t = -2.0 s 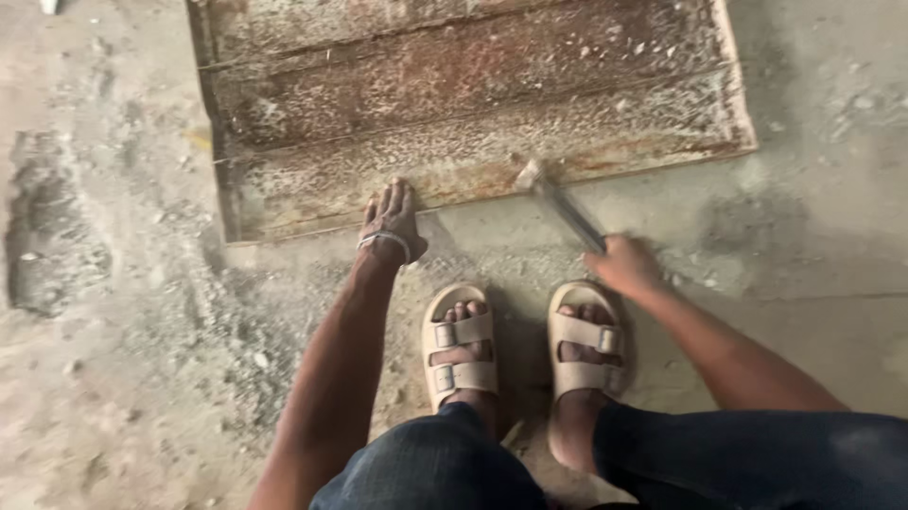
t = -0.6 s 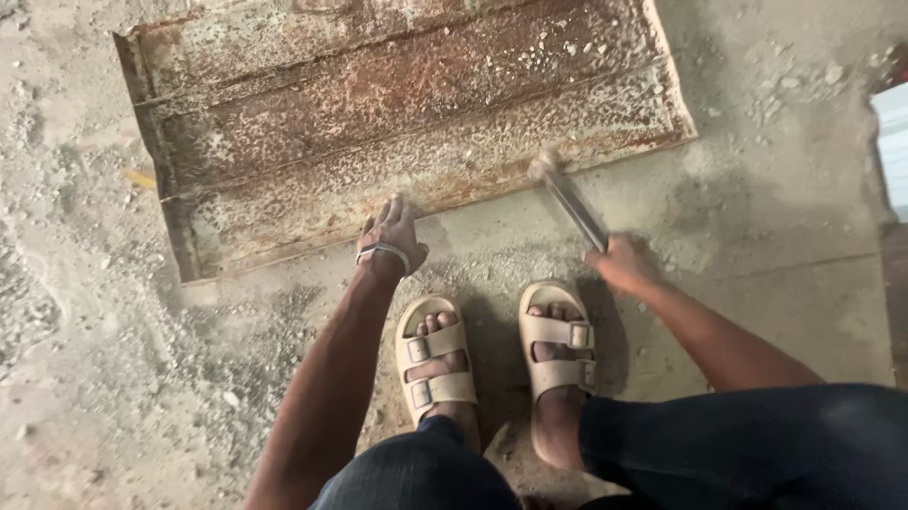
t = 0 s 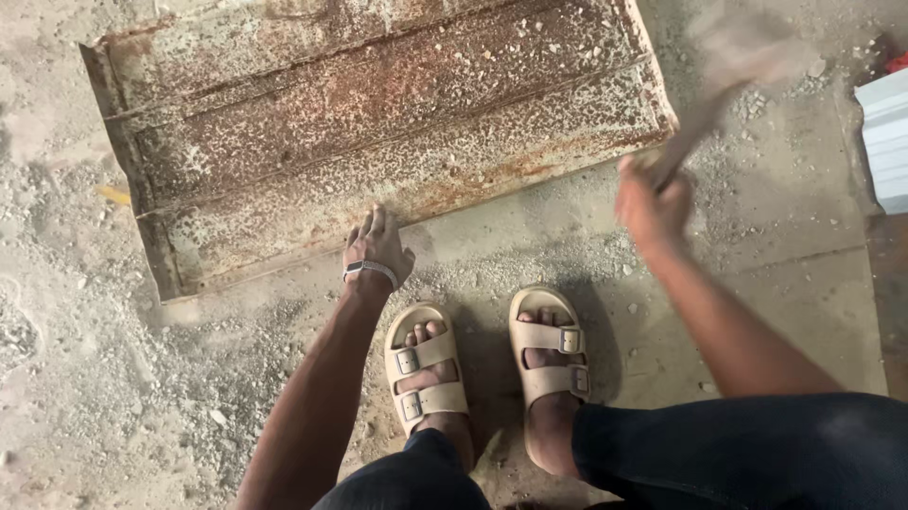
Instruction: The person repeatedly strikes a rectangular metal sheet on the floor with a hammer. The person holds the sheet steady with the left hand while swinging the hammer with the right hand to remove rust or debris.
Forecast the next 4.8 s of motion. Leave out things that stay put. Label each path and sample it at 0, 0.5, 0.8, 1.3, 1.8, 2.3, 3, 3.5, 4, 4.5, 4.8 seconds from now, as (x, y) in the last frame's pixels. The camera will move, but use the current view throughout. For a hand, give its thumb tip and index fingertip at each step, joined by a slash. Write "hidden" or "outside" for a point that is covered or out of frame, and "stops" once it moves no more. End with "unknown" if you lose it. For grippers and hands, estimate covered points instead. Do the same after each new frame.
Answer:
hammer: (702, 120) (744, 70) (605, 199) (826, 77) (709, 91) (675, 174) (685, 167) (789, 131) (784, 35) (653, 142) (595, 190)
right hand: (627, 164)/(628, 190) (670, 146)/(682, 183) (608, 247)/(619, 258) (715, 130)/(722, 161) (679, 175)/(689, 189) (660, 231)/(669, 242) (664, 225)/(667, 233) (716, 156)/(716, 191) (752, 98)/(757, 114) (698, 175)/(727, 161) (663, 173)/(682, 166)

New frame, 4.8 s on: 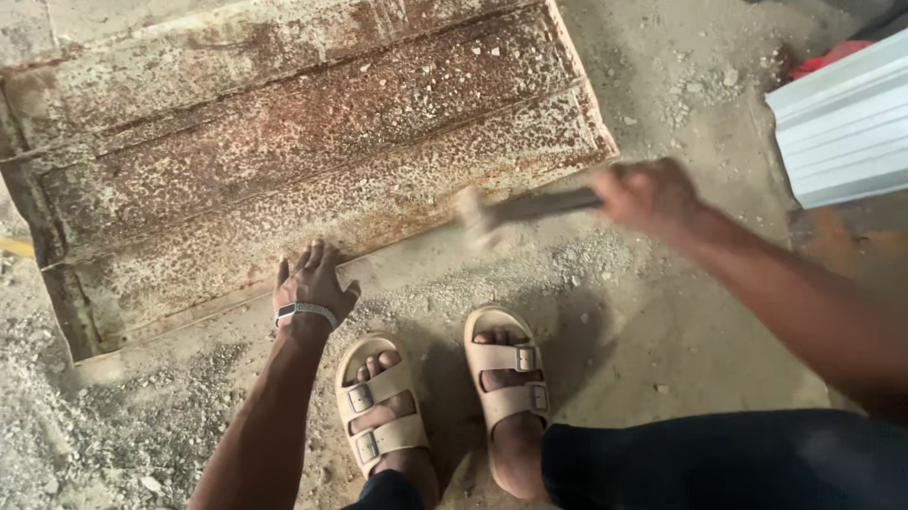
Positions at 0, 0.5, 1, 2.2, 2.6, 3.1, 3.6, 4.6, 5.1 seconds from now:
hammer: (535, 208) (503, 205) (569, 156) (611, 114) (603, 163) (617, 160) (609, 147) (644, 168) (759, 111)
rusty rectangular metal sheet: (295, 139) (310, 136) (316, 134) (310, 130) (312, 140) (302, 129) (312, 126) (318, 144) (327, 141)
left hand: (351, 285)/(332, 247) (354, 282)/(334, 243) (359, 275)/(340, 242) (334, 269)/(340, 247) (333, 270)/(339, 252) (333, 270)/(341, 254) (343, 274)/(351, 257) stops
right hand: (597, 188)/(614, 180) (588, 195)/(604, 189) (631, 189)/(646, 173) (656, 163)/(680, 155) (648, 190)/(665, 177) (648, 171)/(663, 165) (649, 182)/(661, 177) (626, 202)/(637, 217) (692, 152)/(684, 165)

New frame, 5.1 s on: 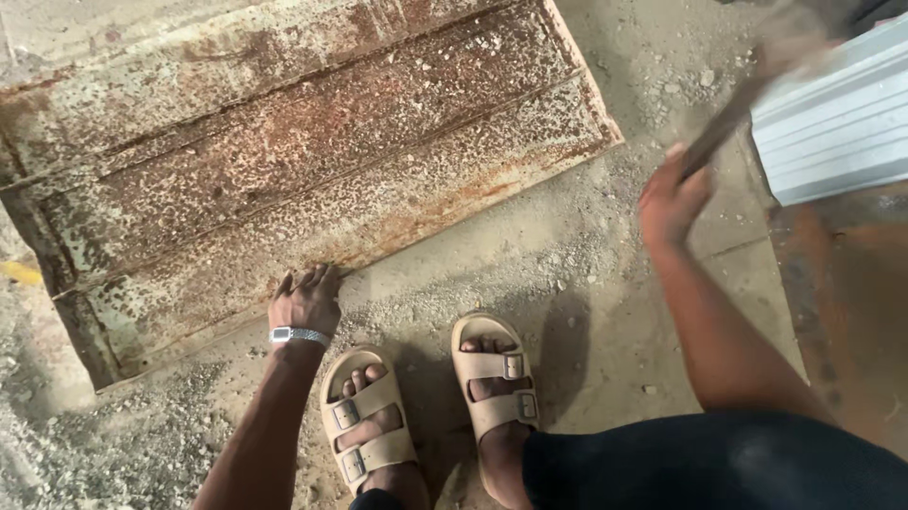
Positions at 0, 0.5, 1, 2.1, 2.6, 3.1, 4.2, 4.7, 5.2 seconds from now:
hammer: (735, 111) (721, 50) (624, 95) (590, 98) (654, 21) (567, 35) (418, 168) (432, 72) (422, 37)
rusty rectangular metal sheet: (304, 150) (303, 147) (301, 149) (290, 145) (311, 137) (309, 140) (328, 139) (327, 129) (328, 123)
left hand: (331, 288)/(334, 267) (332, 287)/(338, 267) (328, 288)/(329, 274) (325, 286)/(336, 267) (325, 293)/(333, 267) (323, 292)/(332, 271) (314, 297)/(297, 260) (308, 299)/(260, 259) (299, 304)/(263, 261)
right hand: (672, 152)/(665, 166) (689, 107)/(677, 127) (620, 140)/(618, 165) (595, 138)/(604, 143) (611, 63)/(612, 53) (560, 67)/(551, 97) (428, 217)/(445, 227) (401, 115)/(400, 125) (412, 62)/(413, 93)

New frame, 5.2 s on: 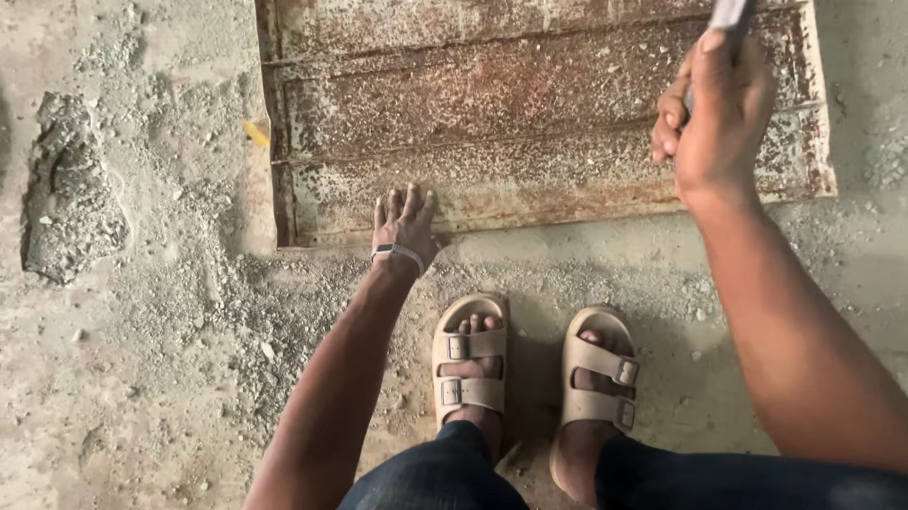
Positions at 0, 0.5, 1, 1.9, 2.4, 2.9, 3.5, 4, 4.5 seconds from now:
hammer: (728, 21) (557, 101) (497, 161) (491, 100) (470, 173) (437, 33) outside (338, 86) (377, 140)
rusty rectangular metal sheet: (539, 85) (537, 97) (532, 90) (540, 94) (537, 98) (506, 100) (508, 98) stops
left hand: (449, 240)/(433, 192) (452, 245)/(437, 199) (412, 244)/(390, 195) (414, 246)/(393, 198) (411, 249)/(397, 203) (375, 252)/(333, 207) (370, 254)/(339, 212) stops
right hand: (706, 44)/(681, 76) (566, 171)/(579, 187) (511, 204)/(525, 214) (512, 173)/(527, 187) (482, 213)/(500, 220) (421, 122)/(435, 129) (421, 12)/(434, 57) (384, 142)/(418, 159) (403, 185)/(427, 186)

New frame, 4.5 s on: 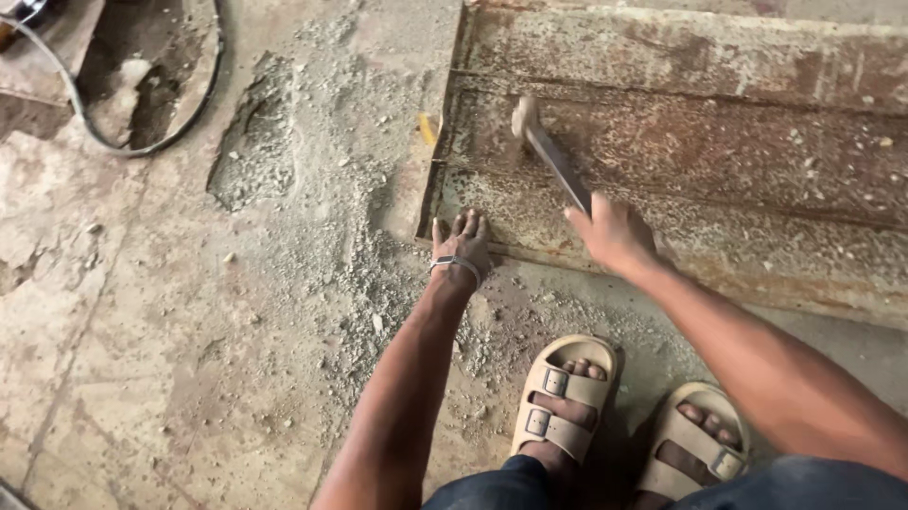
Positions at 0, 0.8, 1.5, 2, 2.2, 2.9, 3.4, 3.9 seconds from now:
hammer: (555, 159) (604, 135) (858, 146) (731, 213) (869, 153) outside (802, 223) (854, 230)
rusty rectangular metal sheet: (702, 156) (731, 161) (722, 162) (732, 157) (733, 159) (726, 160) (729, 161) (709, 161)
left hand: (499, 254)/(482, 208) (515, 258)/(489, 208) (594, 281)/(546, 225) (592, 277)/(584, 231) (603, 273)/(583, 230) (620, 284)/(600, 233) (626, 285)/(635, 257) (627, 288)/(633, 254)
right hand: (567, 207)/(586, 215) (623, 214)/(630, 224) (810, 202)/(806, 228) (720, 266)/(721, 279) (835, 221)/(821, 242) outside (779, 278)/(787, 303) (831, 279)/(837, 294)

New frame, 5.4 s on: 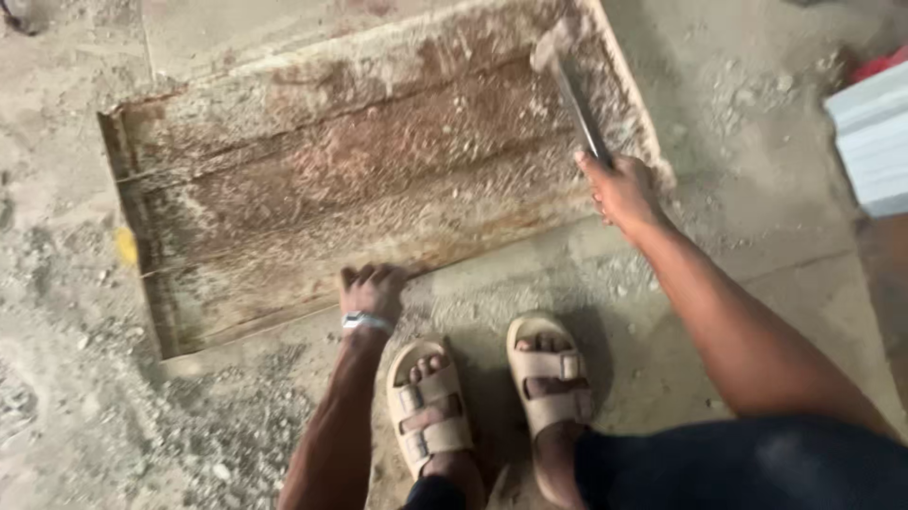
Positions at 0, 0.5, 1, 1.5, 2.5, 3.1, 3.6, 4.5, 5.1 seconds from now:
hammer: (576, 102) (564, 166) (699, 64) (725, 38) (634, 152) (633, 135) (754, 12) (614, 111) (633, 114)
rusty rectangular metal sheet: (380, 166) (369, 162) (365, 163) (361, 160) (356, 173) (358, 175) (364, 163) (360, 170) (375, 172)
left hand: (394, 287)/(404, 279) (411, 301)/(407, 267) (423, 289)/(413, 254) (420, 296)/(412, 257) (420, 306)/(411, 265) (408, 287)/(402, 265) (414, 288)/(412, 275) (404, 287)/(410, 283) (404, 290)/(413, 282)
right hand: (584, 161)/(598, 185) (567, 211)/(585, 230) (639, 121)/(632, 139) (681, 79)/(683, 101) (633, 193)/(640, 207) (632, 168)/(643, 192) (692, 84)/(692, 93) (628, 143)/(649, 162) (624, 145)/(637, 171)

